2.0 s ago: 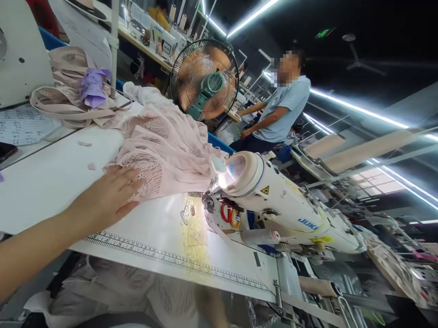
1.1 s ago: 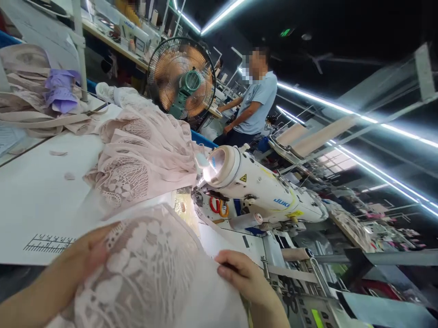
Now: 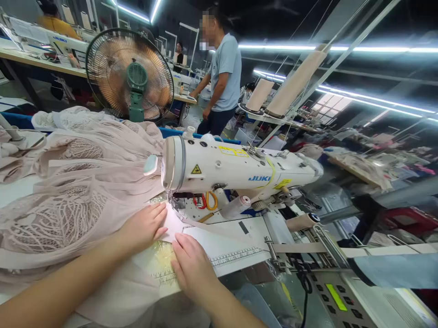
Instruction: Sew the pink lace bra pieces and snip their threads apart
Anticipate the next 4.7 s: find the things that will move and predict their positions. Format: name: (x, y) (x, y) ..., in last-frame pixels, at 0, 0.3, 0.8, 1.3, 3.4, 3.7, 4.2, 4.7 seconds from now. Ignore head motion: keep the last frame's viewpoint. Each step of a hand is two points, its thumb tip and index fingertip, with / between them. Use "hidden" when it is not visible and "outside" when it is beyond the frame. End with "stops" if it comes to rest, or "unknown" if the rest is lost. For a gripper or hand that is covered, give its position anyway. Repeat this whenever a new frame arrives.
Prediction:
pink lace bra piece: (68, 235) (72, 225) (78, 211) (79, 206) (88, 244) (90, 240) (83, 230) (76, 233)
left hand: (165, 226)/(167, 212) (166, 222)/(168, 208) (162, 224)/(169, 220) (153, 223)/(165, 218) (115, 196)/(116, 199) (164, 197)/(160, 197) (163, 212)/(164, 215) (157, 230)/(164, 223)
right hand: (174, 260)/(169, 243) (170, 261)/(169, 241) (159, 246)/(163, 227) (158, 245)/(164, 226) (180, 236)/(175, 234) (155, 266)/(163, 241) (137, 262)/(152, 229) (155, 275)/(164, 237)

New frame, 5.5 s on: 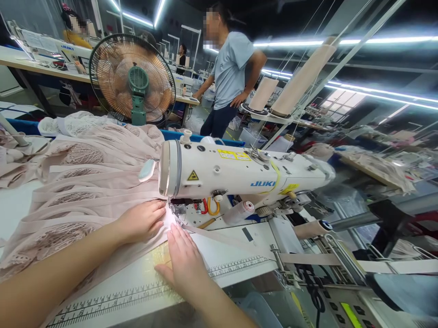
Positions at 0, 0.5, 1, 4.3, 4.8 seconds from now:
pink lace bra piece: (72, 232) (79, 223) (86, 228) (90, 165) (90, 165)
left hand: (161, 220)/(165, 213) (160, 214)/(163, 209) (156, 240)/(168, 230) unknown
right hand: (152, 269)/(166, 232) (152, 266)/(166, 230) (151, 256)/(166, 224) unknown

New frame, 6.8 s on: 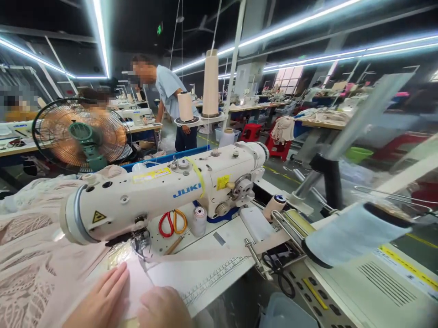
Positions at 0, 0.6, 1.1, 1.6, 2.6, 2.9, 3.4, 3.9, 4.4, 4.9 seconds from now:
pink lace bra piece: (41, 284) outside outside outside outside outside outside outside outside outside
left hand: (123, 294)/(131, 270) (123, 290)/(128, 269) (125, 269)/(127, 256) (125, 276)/(129, 262) (125, 283)/(130, 272) (125, 285)/(130, 271) (126, 281)/(131, 267) (124, 287)/(130, 269) (128, 278)/(131, 262) (127, 272)/(132, 254)
right hand: outside/(138, 318) outside/(129, 324) outside/(125, 313) outside/(120, 320) outside/(116, 324) stops

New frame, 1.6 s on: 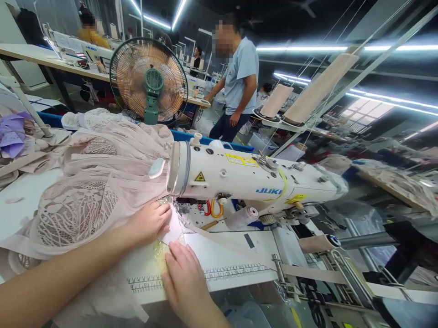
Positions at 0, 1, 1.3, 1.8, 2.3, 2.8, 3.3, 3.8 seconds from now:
left hand: (167, 225)/(169, 215) (166, 230)/(169, 223) (167, 232)/(171, 223) (167, 230)/(171, 220) (165, 233)/(170, 221) (169, 228)/(171, 216) (168, 223)/(172, 210) (157, 231)/(169, 229)

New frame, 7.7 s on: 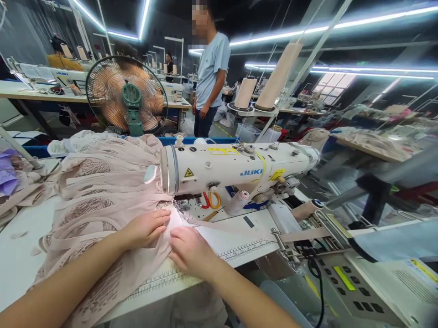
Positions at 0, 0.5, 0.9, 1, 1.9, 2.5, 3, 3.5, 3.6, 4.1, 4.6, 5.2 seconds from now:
pink lace bra piece: (103, 244) (104, 239) (102, 236) (102, 235) (100, 226) (96, 221) (94, 221) (96, 230) (95, 224) (103, 208) (98, 221) (96, 178)
pink lace bra piece: hidden hidden hidden hidden hidden hidden hidden hidden hidden (196, 314) (194, 319) outside
left hand: (163, 227)/(172, 220) (166, 220)/(173, 215) (167, 219)/(173, 215) (166, 219)/(173, 214) (170, 234)/(175, 228) (161, 225)/(175, 219) (162, 213)/(173, 209) (111, 262)/(115, 254) (111, 249)/(112, 240) (108, 239)/(108, 223) (105, 267)/(110, 244) outside/(188, 318)
right hand: (168, 259)/(170, 250) (175, 256)/(174, 238) (177, 254)/(175, 238) (177, 254)/(175, 238) (175, 252)/(175, 230) (165, 245)/(171, 220) (165, 244)/(170, 222) (202, 292)/(199, 284) (203, 281)/(194, 272) (195, 282)/(187, 276) unknown

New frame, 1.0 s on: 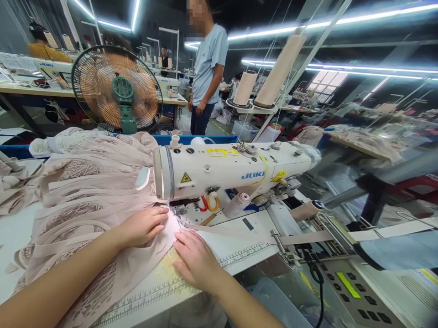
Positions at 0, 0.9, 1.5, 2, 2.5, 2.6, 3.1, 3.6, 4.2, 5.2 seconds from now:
pink lace bra piece: (88, 248) (86, 239) (81, 232) (79, 232) (82, 240) (81, 233) (91, 214) (85, 230) (81, 182) (81, 182)
pink lace bra piece: hidden hidden hidden hidden hidden hidden (194, 323) outside outside (85, 261)
left hand: (162, 225)/(168, 219) (166, 241)/(171, 234) (156, 231)/(171, 225) (157, 218)/(169, 214) (101, 275)/(106, 264) (100, 261)/(102, 249) (96, 249)/(97, 231) (93, 282)/(99, 254) outside (146, 244)/(153, 236)
right hand: (174, 264)/(171, 246) (171, 262)/(172, 237) (160, 253)/(166, 225) (160, 252)/(166, 228) (201, 300)/(196, 291) (201, 287)/(192, 278) (193, 289)/(185, 282) unknown

